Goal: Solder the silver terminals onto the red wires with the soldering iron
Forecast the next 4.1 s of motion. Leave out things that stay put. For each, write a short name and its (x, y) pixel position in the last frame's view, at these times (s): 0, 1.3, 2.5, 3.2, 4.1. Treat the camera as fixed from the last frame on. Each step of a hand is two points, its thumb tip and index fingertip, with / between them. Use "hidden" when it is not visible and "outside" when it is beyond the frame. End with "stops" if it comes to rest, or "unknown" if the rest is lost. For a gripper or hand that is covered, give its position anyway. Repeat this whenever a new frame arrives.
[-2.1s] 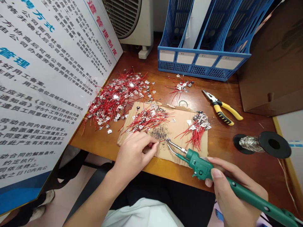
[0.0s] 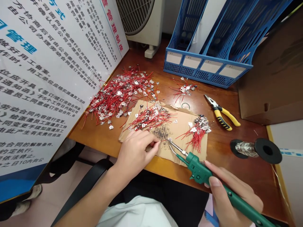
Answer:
green soldering iron: (211, 180) (227, 173) (249, 170) (256, 165) (250, 166)
red wire with silver terminal: (161, 141) (162, 141) (164, 142) (192, 133) hidden
left hand: (156, 141)/(156, 145) (155, 141)/(156, 145) (158, 142)/(161, 144) (188, 139)/(191, 134) (151, 106)/(152, 106)
right hand: (208, 172)/(203, 163) (226, 165)/(220, 157) (272, 165)/(243, 152) (292, 171)/(250, 151) (273, 165)/(244, 150)

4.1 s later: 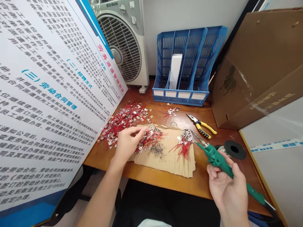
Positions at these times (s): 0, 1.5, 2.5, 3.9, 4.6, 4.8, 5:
green soldering iron: (223, 165) (220, 166) (203, 178) (202, 178) (221, 167) stops
red wire with silver terminal: (146, 129) (159, 154) (159, 157) (159, 157) (163, 154) (170, 143) (183, 146)
left hand: (146, 129)/(147, 129) (156, 155)/(155, 157) (155, 157)/(156, 161) (155, 157)/(157, 161) (158, 153)/(161, 155) (166, 145)/(168, 147) (182, 150)/(182, 147)
right hand: (233, 159)/(219, 153) (228, 161)/(216, 154) (198, 170)/(194, 165) (197, 171)/(192, 167) (230, 162)/(218, 156) (232, 162)/(220, 155) (233, 162)/(221, 155)

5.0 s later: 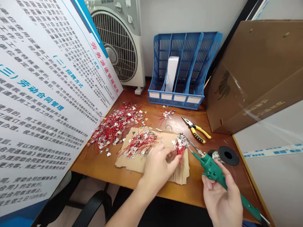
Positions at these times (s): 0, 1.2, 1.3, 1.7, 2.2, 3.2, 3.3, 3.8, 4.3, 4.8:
green soldering iron: (217, 175) (214, 174) (214, 174) (205, 183) (196, 185) stops
red wire with silver terminal: hidden (149, 150) (151, 156) (152, 161) stops
left hand: (176, 155)/(176, 152) (143, 150)/(146, 153) (146, 156)/(149, 158) (147, 161)/(148, 165) (148, 161)/(149, 165) stops
right hand: (227, 170)/(215, 162) (219, 169)/(211, 163) (219, 169)/(211, 163) (203, 175)/(198, 167) (191, 178)/(186, 172) stops

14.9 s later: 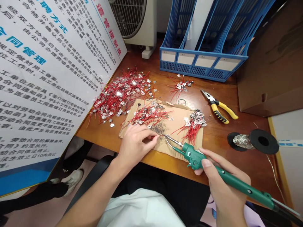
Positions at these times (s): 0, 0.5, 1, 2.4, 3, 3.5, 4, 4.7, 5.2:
green soldering iron: (205, 164) (206, 164) (205, 164) (219, 166) (229, 166) (228, 165) (228, 164) (228, 161) (229, 161)
right hand: (201, 157)/(198, 151) (200, 157)/(199, 151) (200, 157)/(199, 151) (216, 156)/(213, 150) (232, 156)/(221, 150) unknown

